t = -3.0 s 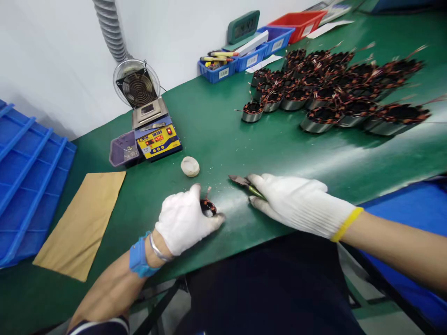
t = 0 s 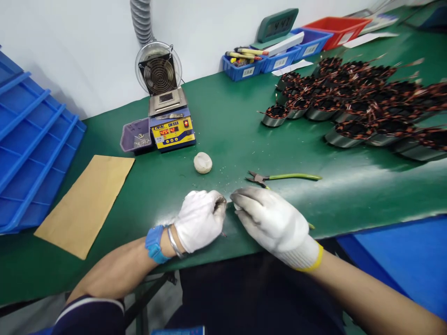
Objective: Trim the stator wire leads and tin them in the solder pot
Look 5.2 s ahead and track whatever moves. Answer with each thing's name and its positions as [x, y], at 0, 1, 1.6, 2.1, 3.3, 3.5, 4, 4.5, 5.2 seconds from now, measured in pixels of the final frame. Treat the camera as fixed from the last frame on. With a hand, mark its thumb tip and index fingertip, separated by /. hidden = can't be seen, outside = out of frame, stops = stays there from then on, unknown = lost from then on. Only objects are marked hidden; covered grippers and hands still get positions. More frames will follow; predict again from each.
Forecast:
copper-wound stator: [220, 206] [221, 208] [221, 209] [223, 210] [224, 212] [224, 212] [225, 214] [220, 207] hidden
left hand: [220, 204]/[220, 207] [221, 205]/[221, 209] [222, 206]/[220, 210] [223, 208]/[222, 213] [225, 209]/[223, 215] [226, 209]/[223, 215] [226, 210]/[222, 215] [220, 203]/[221, 207] [228, 211]/[231, 211]
right hand: [239, 207]/[229, 201] [238, 209]/[233, 202] [237, 205]/[226, 204] [239, 210]/[229, 204] [237, 209]/[231, 210] [233, 209]/[234, 215] [234, 208]/[236, 218] [253, 196]/[253, 198] [239, 214]/[235, 214]

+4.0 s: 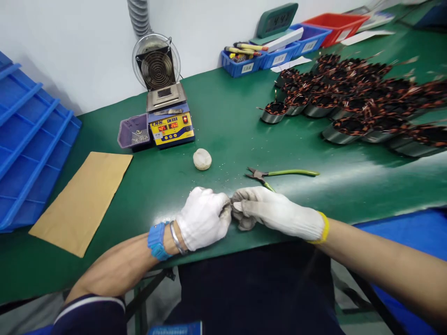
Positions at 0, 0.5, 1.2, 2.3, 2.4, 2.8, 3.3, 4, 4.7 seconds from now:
left hand: [226, 205]/[223, 211] [221, 199]/[221, 203] [228, 206]/[231, 207] [227, 202]/[227, 205] [227, 202]/[227, 205] [226, 202]/[227, 206] [229, 205]/[229, 208] stops
right hand: [234, 204]/[236, 213] [254, 192]/[253, 194] [239, 209]/[235, 210] [239, 202]/[237, 202] [238, 203]/[236, 203] [244, 208]/[234, 206] [248, 209]/[236, 208] [241, 205]/[240, 215] [248, 211]/[238, 209]

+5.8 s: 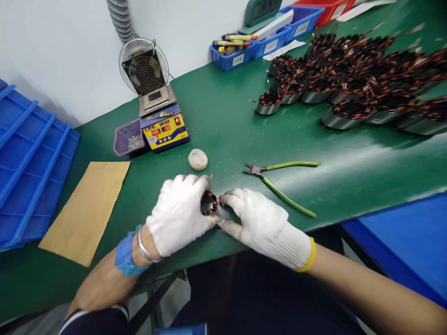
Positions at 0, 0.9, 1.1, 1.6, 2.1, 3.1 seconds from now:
copper-wound stator: [210, 203] [220, 202] [221, 204] [221, 207] [223, 210] [225, 212]
left hand: [219, 211]/[208, 184] [220, 200]/[220, 205] [221, 202]/[221, 206] [220, 204]/[222, 208] [223, 207]/[224, 212] [223, 208]/[223, 214]
right hand: [218, 218]/[222, 207] [232, 199]/[229, 200] [230, 203]/[231, 204] [236, 208]/[229, 204] [236, 208]/[231, 208] [238, 209]/[233, 209]

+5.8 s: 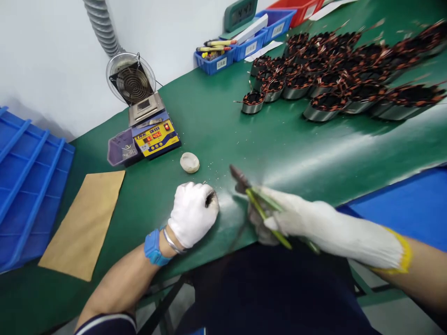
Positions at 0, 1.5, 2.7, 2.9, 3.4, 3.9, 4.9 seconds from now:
copper-wound stator: [210, 199] [205, 198] [205, 220] stops
green-handled wire cutters: hidden [239, 210] [243, 210] [242, 210] [238, 212] [247, 198] [237, 211]
left hand: [208, 197]/[209, 203] [203, 194]/[205, 199] [202, 197]/[202, 204] [203, 195]/[202, 201] [203, 194]/[204, 201] [201, 229]/[215, 222] [205, 200]/[204, 209]

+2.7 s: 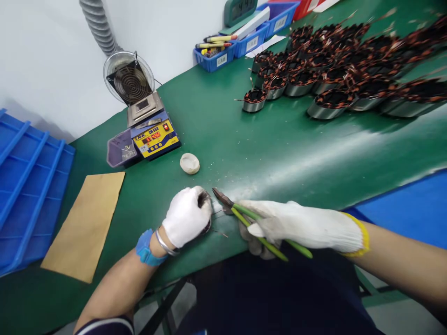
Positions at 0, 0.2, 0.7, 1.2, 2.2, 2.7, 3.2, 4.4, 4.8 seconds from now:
copper-wound stator: [206, 221] [205, 222] [207, 222] [206, 222] [205, 222] [205, 214] [227, 182] [214, 142] [213, 147]
green-handled wire cutters: [244, 216] [244, 216] [239, 218] [249, 205] [238, 216] [253, 178] [262, 159] stops
left hand: [203, 198]/[203, 205] [203, 196]/[203, 202] [203, 195]/[205, 202] [202, 232]/[216, 225] [206, 201]/[205, 211] [212, 223]/[199, 215] unknown
right hand: [246, 234]/[237, 224] [244, 238]/[236, 226] [233, 232]/[229, 226] [251, 218]/[239, 207] [238, 238]/[233, 230] [255, 189]/[252, 170] [228, 193]/[218, 164] [212, 155]/[213, 128] [216, 157]/[208, 133]

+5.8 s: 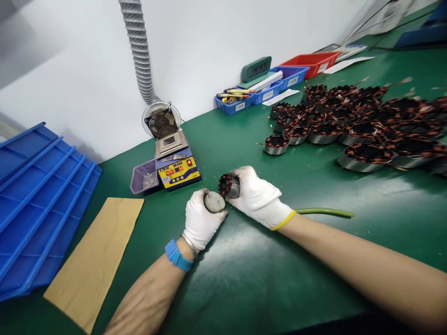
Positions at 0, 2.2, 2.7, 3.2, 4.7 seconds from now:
copper-wound stator: [230, 186] [213, 151] [187, 134] [169, 123] [167, 130]
left hand: [223, 210]/[207, 191] [223, 215]/[211, 184] stops
right hand: [226, 191]/[230, 173] [215, 137]/[213, 145] unknown

